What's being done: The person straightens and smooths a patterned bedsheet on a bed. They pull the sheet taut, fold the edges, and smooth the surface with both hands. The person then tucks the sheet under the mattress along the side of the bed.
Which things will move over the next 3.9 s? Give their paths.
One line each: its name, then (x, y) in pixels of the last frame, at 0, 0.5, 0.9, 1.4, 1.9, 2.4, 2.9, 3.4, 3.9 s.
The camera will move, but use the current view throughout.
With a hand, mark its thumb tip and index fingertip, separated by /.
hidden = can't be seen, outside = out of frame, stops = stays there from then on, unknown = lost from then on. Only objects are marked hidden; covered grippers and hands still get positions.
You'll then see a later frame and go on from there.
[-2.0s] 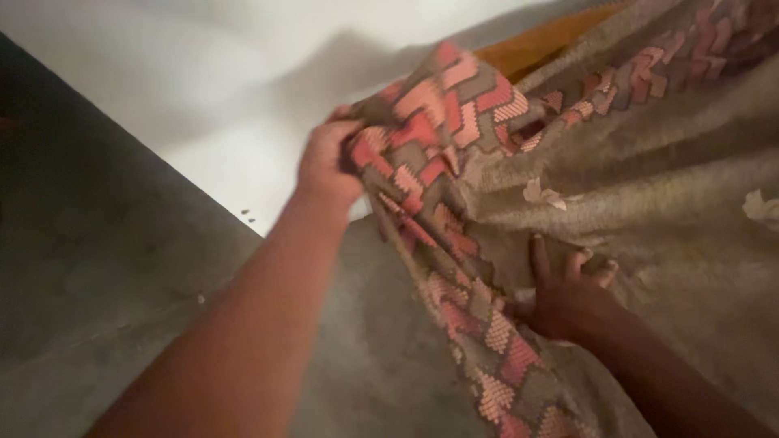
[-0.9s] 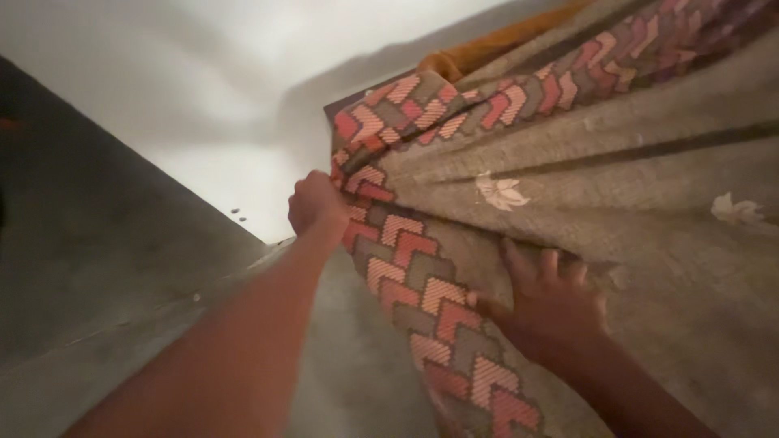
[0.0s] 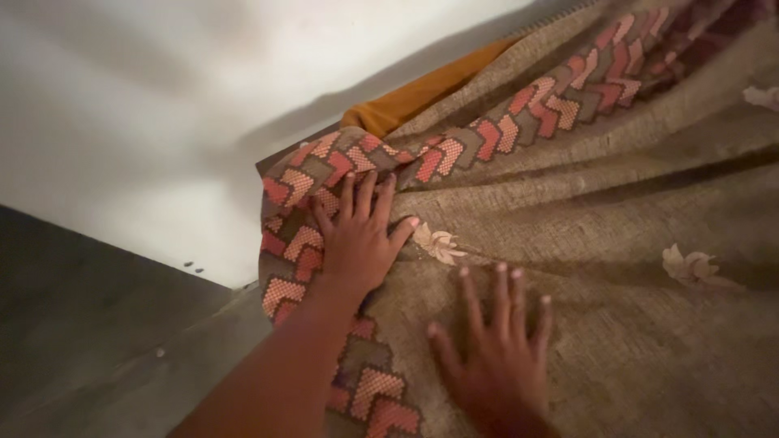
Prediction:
brown bedsheet with pink chevron border: (560, 243) (551, 236) (569, 230) (584, 219) (626, 211) (657, 186) (653, 177) (650, 178) (625, 164)
left hand: (414, 223)/(388, 180) (411, 220)/(387, 181) (430, 168)/(414, 145) (471, 120)/(480, 73) (479, 84)/(479, 82) (513, 103)/(523, 59) (534, 75)/(526, 71) (563, 109)/(531, 119) (541, 88)/(519, 104)
right hand: (434, 327)/(473, 271) (409, 375)/(421, 316) (443, 292)/(465, 252) (477, 238)/(510, 206) (483, 256)/(518, 224) (476, 261)/(505, 245) (479, 276)/(493, 264) (469, 280)/(481, 268) (474, 283)/(483, 271)

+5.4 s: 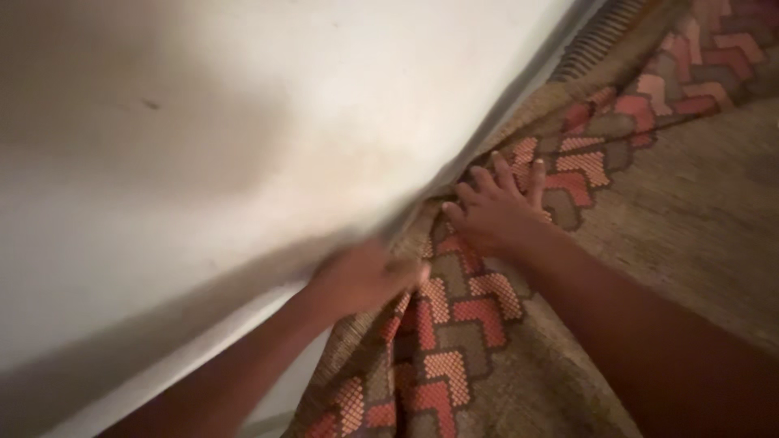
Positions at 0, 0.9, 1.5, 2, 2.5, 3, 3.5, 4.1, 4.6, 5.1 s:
brown bedsheet with pink chevron border: (609, 243) (594, 253) (571, 259) (564, 271) (561, 269) (573, 270) (577, 271) (587, 271) (569, 272) (577, 278)
left hand: (419, 275)/(398, 293) (415, 292)/(402, 265) (427, 328)/(403, 329) (399, 314)/(385, 295) (427, 361)/(423, 340) (402, 363)/(410, 341) (364, 323)/(360, 325) (364, 323)/(352, 321) (333, 326)/(328, 309) (363, 344)/(362, 306)
right hand: (447, 205)/(455, 183) (429, 254)/(435, 218) (434, 275)/(422, 247) (417, 254)/(429, 207) (416, 251)/(426, 207) (416, 251)/(434, 207) (392, 276)/(402, 222) (397, 283)/(418, 246) (393, 294)/(406, 242) (395, 322)/(371, 244)

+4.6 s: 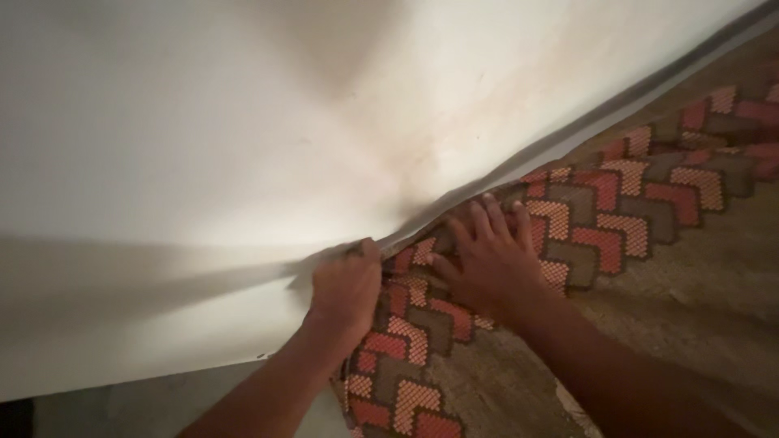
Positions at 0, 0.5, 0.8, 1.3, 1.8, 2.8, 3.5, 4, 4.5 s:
brown bedsheet with pink chevron border: (615, 286) (628, 292) (638, 296) (643, 304) (629, 298) (675, 289) (657, 321) (644, 299) (637, 298)
left hand: (363, 271)/(362, 254) (396, 294)/(403, 259) (425, 327)/(397, 311) (367, 375)/(334, 332) (347, 286)/(349, 275) (588, 193)/(546, 195) (564, 169)/(567, 160) (588, 127)/(579, 117) (597, 177)/(576, 145)
right hand: (434, 257)/(457, 213) (426, 283)/(425, 204) (438, 273)/(445, 242) (430, 263)/(448, 235) (453, 246)/(475, 204) (519, 241)/(531, 208) (623, 186)/(635, 166) (620, 165)/(644, 137) (595, 140)/(611, 127)

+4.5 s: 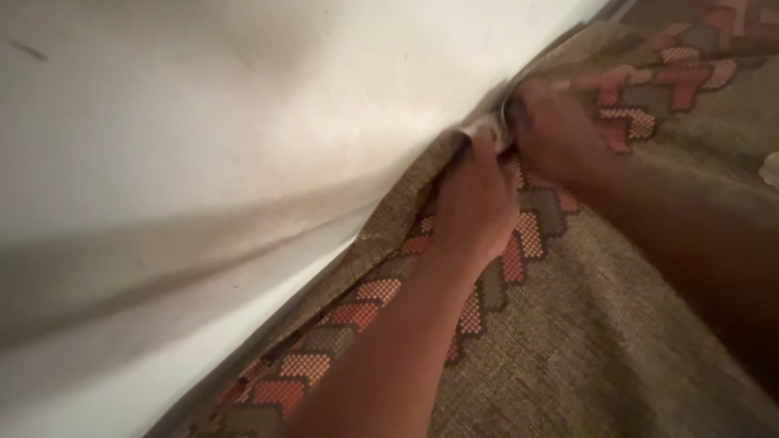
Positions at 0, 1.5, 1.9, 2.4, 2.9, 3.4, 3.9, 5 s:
brown bedsheet with pink chevron border: (572, 280) (703, 147) (667, 153) (666, 139) (664, 119) (754, 85) (718, 86) outside
left hand: (509, 169)/(485, 141) (530, 160)/(512, 175) (508, 123)/(513, 170) (498, 141)/(508, 189) (563, 118)/(511, 83) (593, 81)/(577, 114) (583, 73)/(574, 107) (591, 67)/(587, 94)
right hand: (503, 133)/(515, 118) (510, 126)/(511, 116) (624, 22)/(632, 11) (611, 24)/(604, 7) (580, 37)/(597, 18) (571, 89)/(575, 88) (622, 36)/(638, 14) (613, 45)/(614, 59)

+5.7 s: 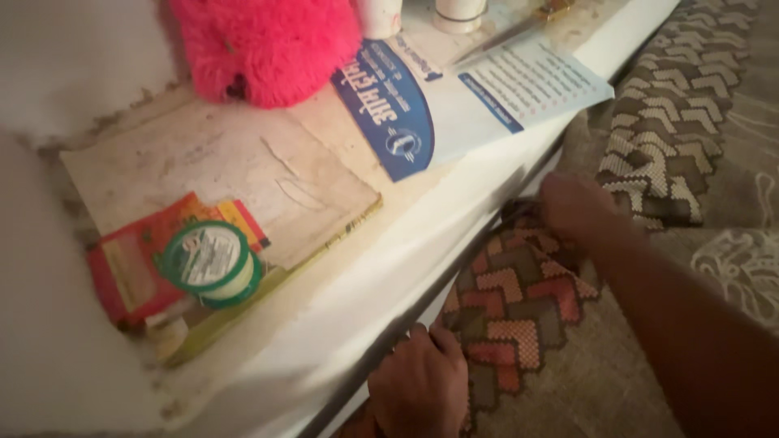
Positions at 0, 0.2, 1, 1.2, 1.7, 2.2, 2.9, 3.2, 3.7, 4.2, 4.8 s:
brown bedsheet with pink chevron border: (596, 310) (597, 317) (615, 318) (621, 350) (613, 418) (583, 437) (591, 417) (605, 424) outside outside outside
left hand: (434, 324)/(430, 350) (436, 330)/(432, 356) (445, 313)/(440, 352) (448, 306)/(443, 338) (461, 315)/(437, 320) (465, 382)/(440, 339) (449, 329)/(443, 303) (455, 297)/(425, 287) (402, 318)/(389, 320) (454, 381)/(456, 321) outside
right hand: (529, 210)/(547, 200) (534, 180)/(541, 174) (505, 223)/(510, 216) (483, 315)/(485, 279) (494, 296)/(507, 271) (509, 290)/(531, 279) (510, 324)/(530, 314) (515, 324)/(526, 319) (515, 330)/(522, 332) (504, 342)/(514, 339) outside

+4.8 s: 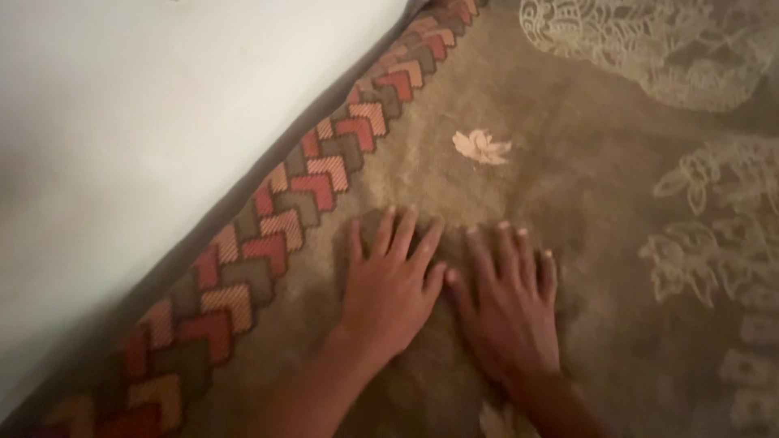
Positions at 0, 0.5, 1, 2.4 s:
brown bedsheet with pink chevron border: (499, 225) (472, 302) (489, 379) outside
left hand: (442, 263)/(435, 218) (402, 374)/(400, 329) outside/(223, 432) outside
right hand: (451, 272)/(476, 227) (407, 405)/(413, 343) outside outside

